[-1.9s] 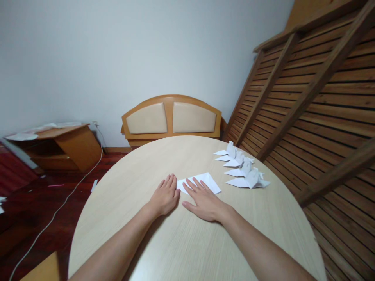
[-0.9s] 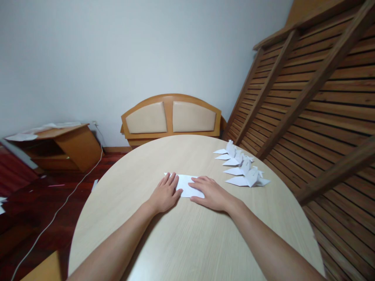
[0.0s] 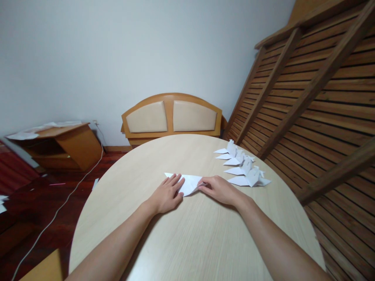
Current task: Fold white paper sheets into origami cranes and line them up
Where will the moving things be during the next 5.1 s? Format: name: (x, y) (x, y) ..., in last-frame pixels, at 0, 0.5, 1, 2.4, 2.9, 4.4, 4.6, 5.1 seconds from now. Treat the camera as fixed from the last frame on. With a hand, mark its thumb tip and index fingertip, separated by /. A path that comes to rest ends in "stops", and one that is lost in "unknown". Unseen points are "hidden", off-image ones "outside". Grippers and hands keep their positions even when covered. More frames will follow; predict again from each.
left hand: (182, 194)/(185, 179) (183, 200)/(191, 181) (186, 195)/(190, 182) (187, 192)/(185, 180) (188, 196)/(189, 183) (177, 185)/(185, 177) (175, 182)/(184, 174) (174, 179)/(178, 172)
right hand: (200, 187)/(198, 190) (196, 185)/(191, 176) (189, 191)/(185, 179) (190, 192)/(191, 196) (199, 188)/(194, 179) (194, 182)/(188, 182) (196, 180)/(189, 171) (193, 183)/(188, 168)

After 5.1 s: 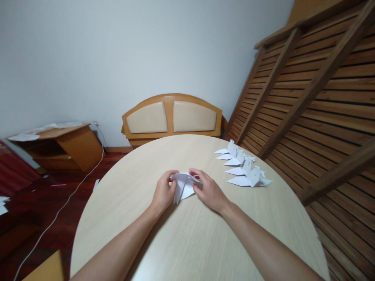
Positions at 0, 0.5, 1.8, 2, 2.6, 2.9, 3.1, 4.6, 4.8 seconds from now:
white paper sheet: (184, 186) (185, 188) (195, 190) (195, 190) (192, 191) (187, 190) (187, 193) (193, 191) (192, 192)
left hand: (175, 180)/(179, 173) (179, 181)/(182, 178) (183, 181)/(186, 181) (184, 180)/(186, 179) (184, 179)/(181, 175) (182, 176)/(179, 175) (181, 174)/(179, 177) (191, 198)/(196, 184) (191, 198)/(194, 183)
right hand: (193, 183)/(188, 169) (192, 185)/(192, 165) (197, 179)/(196, 165) (197, 179)/(194, 171) (201, 183)/(190, 181) (201, 184)/(188, 182) (198, 182)/(190, 182) (193, 184)/(188, 174) (191, 191)/(186, 178)

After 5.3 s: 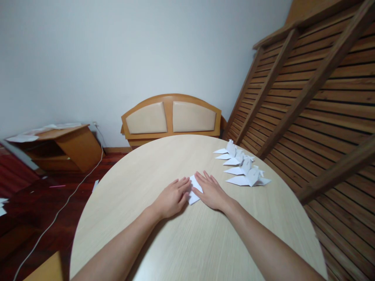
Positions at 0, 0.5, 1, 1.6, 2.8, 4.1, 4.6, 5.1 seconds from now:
left hand: (187, 195)/(194, 183) (185, 201)/(193, 186) (182, 201)/(190, 186) (185, 194)/(190, 190) (180, 186)/(182, 176) (184, 198)/(189, 183) unknown
right hand: (193, 188)/(194, 174) (196, 185)/(191, 181) (193, 197)/(189, 192) (195, 189)/(192, 191) (187, 199)/(189, 181) (204, 188)/(190, 179) (202, 189)/(193, 191) (195, 190)/(191, 183)

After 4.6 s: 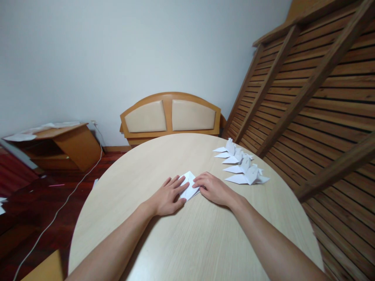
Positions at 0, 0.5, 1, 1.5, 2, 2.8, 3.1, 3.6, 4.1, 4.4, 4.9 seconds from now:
right hand: (201, 187)/(192, 189) (194, 188)/(189, 181) (194, 184)/(191, 176) (192, 191)/(190, 175) (189, 203)/(188, 174) (192, 195)/(194, 175) (192, 194)/(198, 174) (189, 197)/(194, 174) (189, 189)/(190, 170) (191, 186)/(188, 177) (198, 190)/(189, 184)

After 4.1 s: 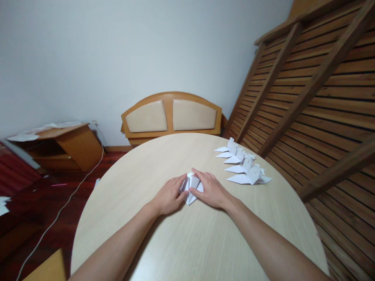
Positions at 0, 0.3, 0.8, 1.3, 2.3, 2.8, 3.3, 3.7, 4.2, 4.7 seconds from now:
white paper sheet: (191, 187) (190, 189) (189, 190) (190, 190) (192, 194) (193, 198) (195, 200) (194, 199) (198, 199) (194, 201)
left hand: (188, 192)/(189, 176) (187, 192)/(187, 173) (181, 191)/(187, 179) (177, 186)/(180, 185) (181, 186)/(180, 187) (187, 186)/(185, 187) (187, 186)/(185, 188) (183, 183)/(182, 184) (186, 187)/(187, 183) (183, 186)/(184, 180)
right hand: (190, 189)/(191, 170) (192, 186)/(189, 177) (199, 190)/(191, 184) (202, 185)/(199, 184) (195, 181)/(198, 186) (194, 179)/(199, 188) (193, 181)/(198, 189) (195, 185)/(192, 178) (197, 182)/(196, 182) (188, 201)/(191, 190)

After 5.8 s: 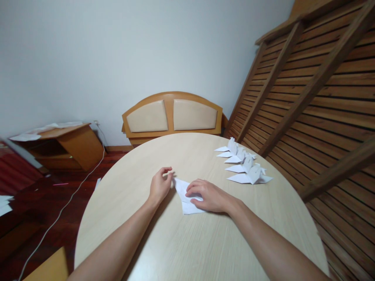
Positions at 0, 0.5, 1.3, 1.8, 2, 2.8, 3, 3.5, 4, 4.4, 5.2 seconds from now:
white paper sheet: (188, 197) (189, 192) (190, 188) (189, 185) (188, 184) (191, 179) (194, 183) (197, 184) (192, 182) (192, 182) (191, 179)
left hand: (172, 173)/(173, 170) (184, 187)/(186, 177) (187, 194)/(186, 178) (185, 191)/(185, 177) (183, 190)/(186, 178) (184, 179)/(183, 177) (181, 177)/(179, 170) (185, 186)/(190, 177) (185, 192)/(192, 183) (186, 191)/(191, 186) (188, 189)/(190, 190)
right hand: (192, 200)/(185, 198) (188, 201)/(182, 184) (192, 196)/(190, 179) (191, 202)/(185, 191) (191, 194)/(189, 195) (197, 174)/(196, 173) (199, 172)/(197, 171) (203, 172)/(201, 168) (196, 183)/(194, 178) (194, 198)/(189, 185) (196, 188)/(191, 187)

